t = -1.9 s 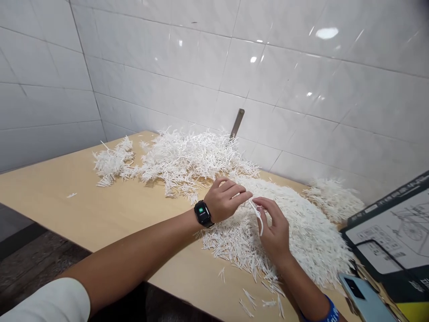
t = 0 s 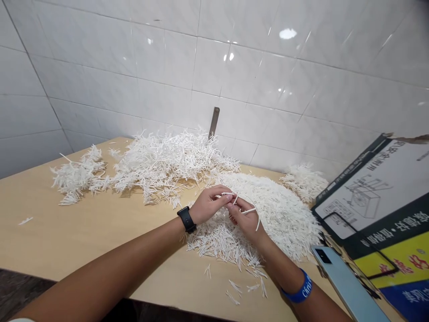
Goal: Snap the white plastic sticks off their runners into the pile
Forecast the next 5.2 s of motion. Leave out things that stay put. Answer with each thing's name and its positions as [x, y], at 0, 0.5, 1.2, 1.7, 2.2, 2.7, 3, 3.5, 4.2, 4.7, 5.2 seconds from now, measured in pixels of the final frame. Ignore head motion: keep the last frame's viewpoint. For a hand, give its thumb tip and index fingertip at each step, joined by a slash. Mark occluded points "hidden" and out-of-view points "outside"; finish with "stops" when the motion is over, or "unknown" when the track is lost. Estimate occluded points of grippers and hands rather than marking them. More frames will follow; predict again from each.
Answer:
white plastic runner with sticks: [240, 205] [242, 210] [240, 206] [237, 230] [246, 203] [245, 208] [245, 210] [244, 212] [249, 206] [245, 212] [249, 207]
left hand: [232, 196]/[235, 199] [220, 183]/[220, 191] [228, 191]/[234, 195] [215, 176]/[217, 179] [227, 193]/[233, 193] [234, 196]/[227, 203] [233, 192]/[220, 210] [234, 195]/[221, 212] [230, 196]/[235, 197] [235, 198]/[231, 201] [228, 192]/[227, 192]
right hand: [228, 204]/[228, 210] [229, 205]/[235, 219] [229, 204]/[231, 213] [219, 220]/[224, 232] [237, 197]/[233, 196] [231, 201]/[232, 212] [231, 204]/[234, 218] [229, 209]/[232, 221] [235, 200]/[234, 207] [229, 205]/[229, 217] [233, 200]/[228, 204]

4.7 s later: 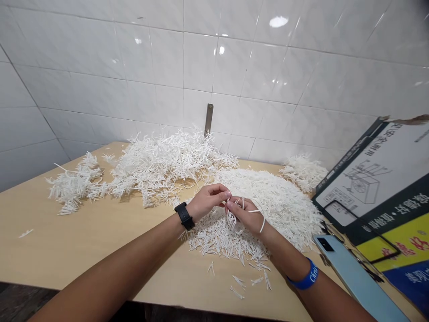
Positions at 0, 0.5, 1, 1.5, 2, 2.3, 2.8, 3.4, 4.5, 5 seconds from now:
white plastic runner with sticks: [243, 207] [248, 202] [249, 201] [251, 205] [256, 197] [251, 202] [260, 190] [240, 196] [235, 201] [232, 205]
left hand: [233, 195]/[230, 198] [226, 189]/[225, 189] [234, 199]/[232, 204] [230, 197]/[225, 204] [234, 198]/[236, 194] [233, 195]/[233, 206] [227, 197]/[233, 200] [232, 195]/[231, 198] [230, 195]/[230, 200] [233, 189]/[240, 195]
right hand: [227, 202]/[229, 214] [231, 197]/[227, 201] [234, 193]/[238, 194] [247, 199]/[249, 212] [243, 187]/[243, 194] [238, 192]/[235, 202] [256, 180]/[250, 182] [241, 189]/[231, 182] [233, 201]/[232, 199] [235, 198]/[234, 207]

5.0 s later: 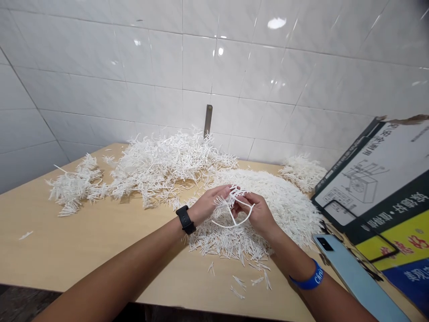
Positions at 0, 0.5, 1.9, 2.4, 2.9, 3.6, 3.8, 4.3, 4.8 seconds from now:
white plastic runner with sticks: [232, 205] [224, 203] [227, 205] [213, 186] [226, 201] [229, 204] [227, 201] [217, 186] [232, 198]
left hand: [232, 189]/[239, 195] [220, 181]/[223, 192] [221, 183]/[223, 193] [212, 173]/[221, 176] [222, 179]/[234, 176] [230, 191]/[234, 198] [226, 195]/[228, 197] [212, 179]/[218, 177] [226, 187]/[237, 185]
right hand: [235, 198]/[233, 207] [233, 209]/[237, 226] [226, 211]/[230, 227] [239, 198]/[229, 192] [229, 201]/[223, 195] [228, 202]/[236, 216] [227, 203]/[236, 219] [241, 197]/[229, 188] [230, 198]/[227, 194]

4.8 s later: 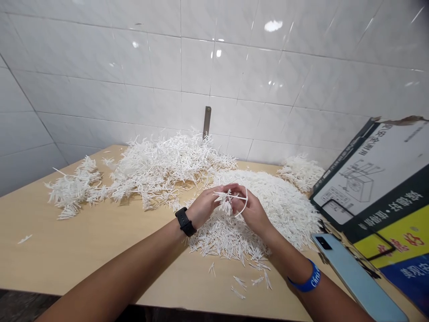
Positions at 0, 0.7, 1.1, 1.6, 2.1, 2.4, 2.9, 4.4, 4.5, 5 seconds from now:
white plastic runner with sticks: [231, 199] [228, 203] [207, 182] [231, 200] [235, 207] [236, 207] [236, 204] [231, 193] [230, 195] [222, 187]
left hand: [225, 188]/[236, 186] [228, 199]/[229, 200] [211, 178]/[212, 184] [221, 198]/[233, 188] [224, 202]/[239, 195] [225, 202]/[239, 195] [225, 202]/[238, 194] [231, 194]/[237, 201] [229, 191]/[234, 198] [216, 178]/[224, 177]
right hand: [230, 199]/[227, 195] [222, 211]/[228, 228] [226, 213]/[226, 225] [242, 206]/[228, 195] [234, 208]/[227, 203] [235, 207]/[229, 205] [234, 206]/[228, 204] [229, 202]/[232, 214] [226, 205]/[231, 218] [236, 202]/[225, 197]

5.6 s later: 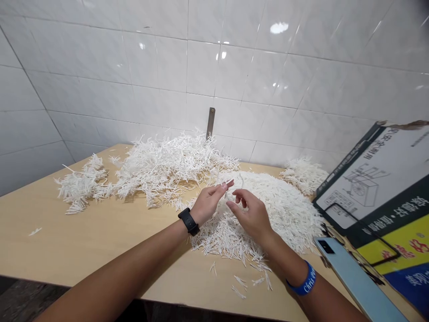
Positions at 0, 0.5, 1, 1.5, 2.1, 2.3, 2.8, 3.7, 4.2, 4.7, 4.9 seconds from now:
white plastic runner with sticks: [231, 183] [213, 186] [224, 185] [231, 188] [252, 189] [272, 173] [211, 158] hidden hidden hidden hidden
left hand: [229, 186]/[236, 185] [214, 176]/[216, 187] [216, 177]/[228, 179] [230, 190]/[233, 191] [215, 176]/[219, 186] [204, 172]/[207, 182] [178, 162]/[184, 171] [214, 186]/[220, 182] [219, 186]/[222, 195] [232, 196]/[240, 189] [229, 192]/[239, 190]
right hand: [230, 202]/[234, 200] [223, 216]/[227, 230] [239, 204]/[228, 194] [242, 195]/[248, 180] [251, 184]/[249, 190] [273, 169]/[266, 171] [219, 157]/[218, 152] [231, 186]/[231, 188] [240, 190]/[238, 197] [232, 196]/[229, 196] [227, 197]/[225, 201]

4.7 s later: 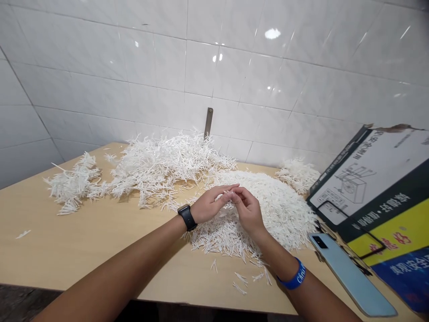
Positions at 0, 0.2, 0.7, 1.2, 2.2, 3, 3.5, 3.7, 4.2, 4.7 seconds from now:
white plastic runner with sticks: [228, 196] [228, 197] [216, 209] [226, 206] [231, 202] [231, 199] [227, 200] [229, 201] [223, 206] [223, 202]
left hand: [233, 194]/[240, 188] [230, 190]/[239, 188] [217, 178]/[221, 187] [230, 189]/[236, 198] [228, 185]/[235, 195] [232, 189]/[239, 187] [229, 186]/[238, 193] [235, 193]/[243, 195] [226, 183]/[231, 196] [228, 188]/[235, 194]
right hand: [232, 194]/[229, 195] [228, 195]/[225, 199] [217, 211]/[226, 224] [222, 203]/[226, 216] [236, 191]/[234, 191] [231, 191]/[229, 193] [233, 196]/[231, 201] [231, 195]/[229, 201] [222, 206]/[225, 219] [226, 199]/[225, 209]

